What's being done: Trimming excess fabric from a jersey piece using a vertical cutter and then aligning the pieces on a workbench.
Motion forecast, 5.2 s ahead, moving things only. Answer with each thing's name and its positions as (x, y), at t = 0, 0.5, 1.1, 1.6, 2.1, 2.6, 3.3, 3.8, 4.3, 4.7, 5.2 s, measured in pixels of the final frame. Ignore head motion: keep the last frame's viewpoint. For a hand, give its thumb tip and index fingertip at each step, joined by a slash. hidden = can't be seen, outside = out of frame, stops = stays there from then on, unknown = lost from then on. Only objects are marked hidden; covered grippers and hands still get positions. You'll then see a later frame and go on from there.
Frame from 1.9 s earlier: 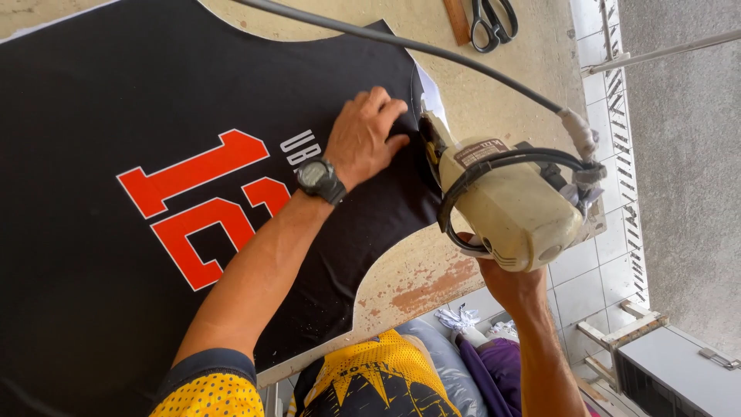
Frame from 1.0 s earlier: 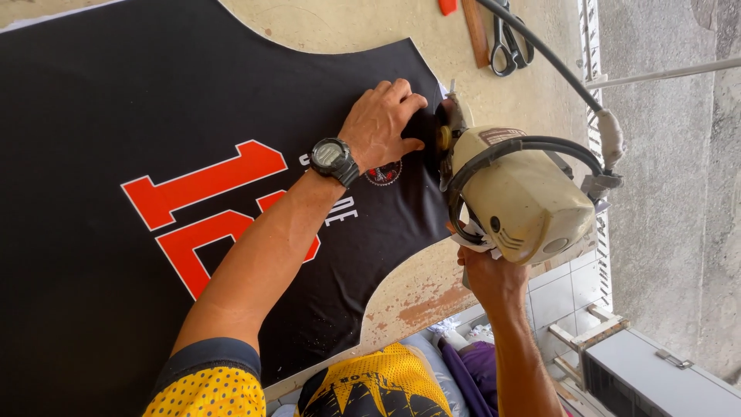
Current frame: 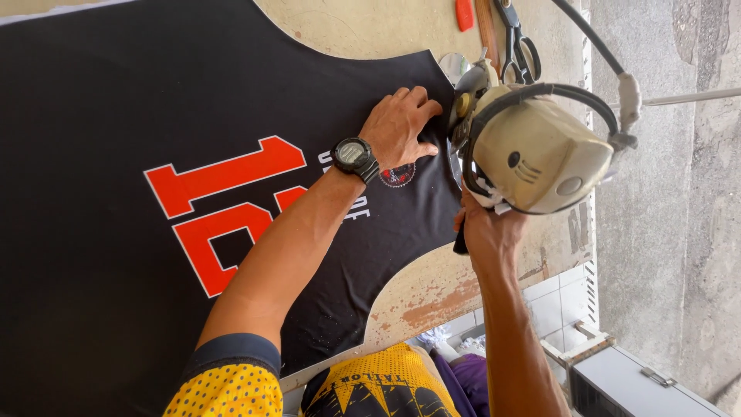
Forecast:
cream electric fabric cutter: (530, 148) (533, 141) (533, 141) (533, 141) (553, 145) (565, 50) outside outside hidden hidden hidden
stack of black number 12 jersey panels: (208, 197) (193, 229) (193, 229) (193, 229) (193, 229) (193, 229) (193, 229) (193, 229) (193, 229) (182, 223) (203, 200)
white fabric offcut: (457, 115) (457, 115) (525, 182) hidden hidden hidden hidden hidden hidden hidden hidden
left hand: (432, 150)/(436, 114) (414, 161)/(417, 133) (348, 306)/(335, 292) (384, 340)/(370, 327) (313, 382)/(302, 366) (248, 374)/(240, 365) (301, 338)/(289, 325) (312, 321)/(283, 309) (133, 402)/(101, 405) outside outside
right hand: (464, 179)/(465, 195) (492, 225)/(515, 192) (557, 212)/(554, 203) (601, 144)/(585, 154) (485, 206)/(494, 198) (537, 105)/(542, 121) outside (446, 150)/(444, 145) (425, 173)/(431, 164) (347, 270)/(357, 260) (336, 288)/(350, 272)

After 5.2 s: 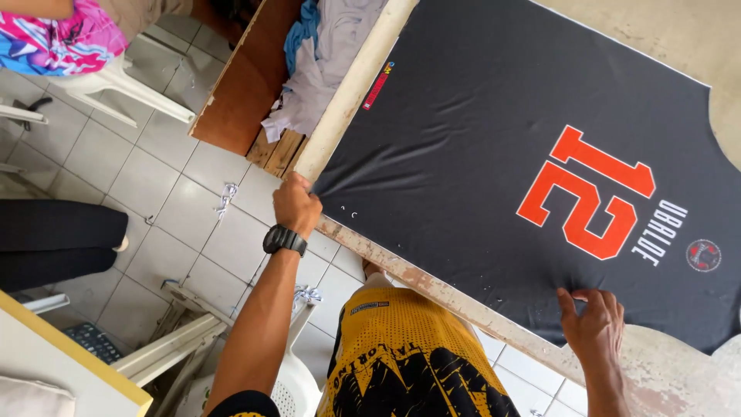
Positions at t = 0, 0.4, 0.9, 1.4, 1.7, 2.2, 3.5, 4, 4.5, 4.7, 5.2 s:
stack of black number 12 jersey panels: (533, 168) (527, 173) (551, 163) (580, 183) (595, 182) (579, 176) (715, 189) (702, 185) (696, 184) (698, 184) (692, 183)
left hand: (313, 197)/(310, 189) (344, 150)/(350, 133) (436, 174)/(440, 158) (591, 326)/(598, 310) (613, 337)/(620, 321) (697, 314)/(700, 300) outside outside outside outside outside
right hand: (561, 294)/(575, 295) (557, 289)/(575, 294) (596, 331)/(599, 327) (731, 338)/outside (724, 326)/(725, 324) (718, 331)/(720, 329) outside outside outside outside outside

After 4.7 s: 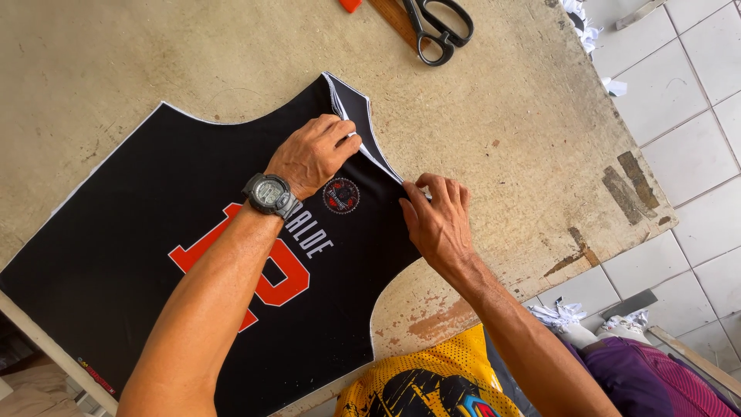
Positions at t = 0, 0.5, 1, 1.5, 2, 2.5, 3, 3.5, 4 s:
stack of black number 12 jersey panels: (206, 255) (206, 254) (205, 253) (205, 253) (205, 252) (204, 251) (207, 256) (198, 264) (191, 273)
left hand: (345, 137)/(352, 143) (344, 140)/(348, 146) (351, 134)/(359, 136) (355, 138)/(367, 136) (361, 145)/(365, 150) (358, 144)/(369, 147) (337, 122)/(345, 127) (308, 111)/(320, 112) (261, 174)/(256, 160)
right hand: (404, 199)/(407, 185) (403, 196)/(408, 179) (405, 198)/(404, 190) (405, 198)/(400, 192) (403, 197)/(403, 192) (395, 210)/(390, 204) (409, 219)/(409, 198) (418, 237)/(424, 233) (356, 284)/(351, 281)

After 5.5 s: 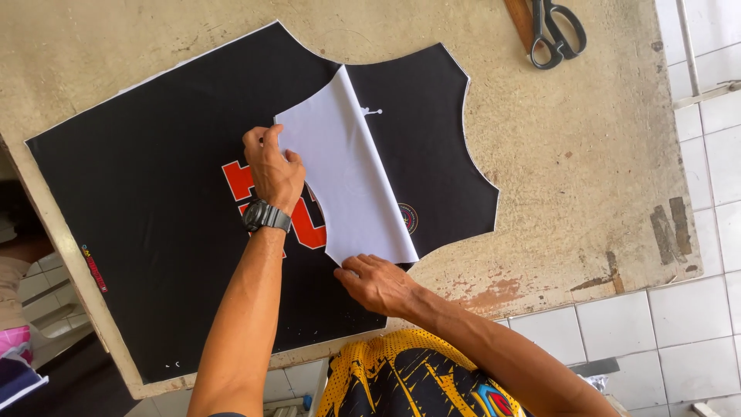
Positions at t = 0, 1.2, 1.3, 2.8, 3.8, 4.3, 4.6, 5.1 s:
stack of black number 12 jersey panels: (243, 203) (249, 214) (249, 214) (249, 214) (249, 214) (249, 214) (243, 188) (252, 188)
left hand: (287, 154)/(284, 130) (338, 292)/(336, 283) (314, 306)/(309, 296) (227, 354)/(223, 353) (328, 238)/(317, 223) (320, 118)/(316, 99) (423, 101)/(424, 85) (452, 120)/(440, 123)
right hand: (345, 278)/(341, 275) (500, 217)/(493, 202) (501, 211)/(496, 198) unknown

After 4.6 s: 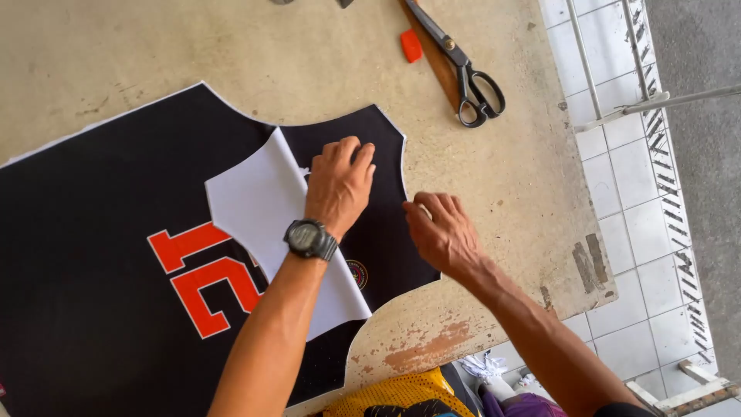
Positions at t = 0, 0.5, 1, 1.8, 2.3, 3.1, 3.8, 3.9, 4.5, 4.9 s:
stack of black number 12 jersey panels: (179, 266) (192, 261) (195, 263) (201, 270) (190, 278) (194, 275) (194, 278) (197, 280) stops
left hand: (366, 168)/(365, 153) (396, 179)/(385, 183) (400, 177)/(391, 180) (424, 262)/(418, 256) (407, 264)/(401, 250) stops
right hand: (411, 216)/(407, 209) (430, 248)/(438, 241) (438, 249)/(442, 245) (423, 272)/(434, 264) (418, 279)/(426, 265) (441, 273)/(456, 248) (440, 275)/(453, 248) (427, 276)/(446, 246) (437, 273)/(455, 246) (425, 273)/(442, 244)

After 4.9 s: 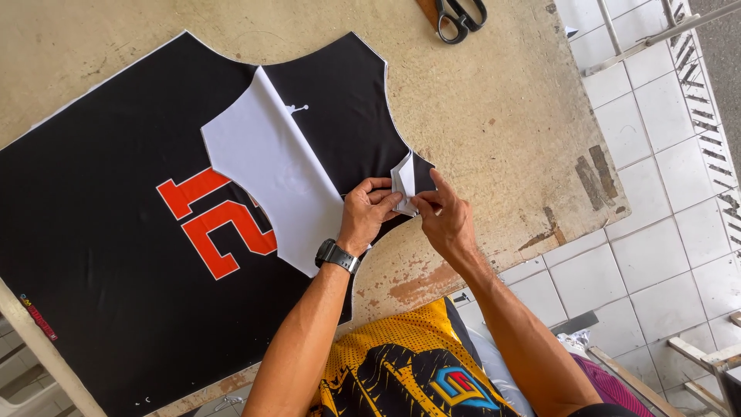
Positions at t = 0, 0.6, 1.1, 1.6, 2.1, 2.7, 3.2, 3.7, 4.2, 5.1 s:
stack of black number 12 jersey panels: (197, 214) (197, 215) (196, 215) (193, 220) (188, 232) (186, 243) stops
left hand: (402, 193)/(393, 181) (401, 192)/(393, 182) (403, 191)/(394, 183) (405, 198)/(399, 181) (243, 256)/(239, 243) (293, 257)/(300, 243) (287, 248)/(297, 242) (292, 254)/(295, 249) (298, 260)/(300, 257) (301, 267)/(301, 257)
right hand: (417, 199)/(432, 169) (415, 199)/(430, 168) (410, 202)/(428, 168) (457, 200)/(468, 173) (319, 263)/(309, 240) (310, 253)/(301, 231) (307, 269)/(300, 249) (309, 269)/(297, 256) (311, 262)/(304, 248) (311, 260)/(306, 248)

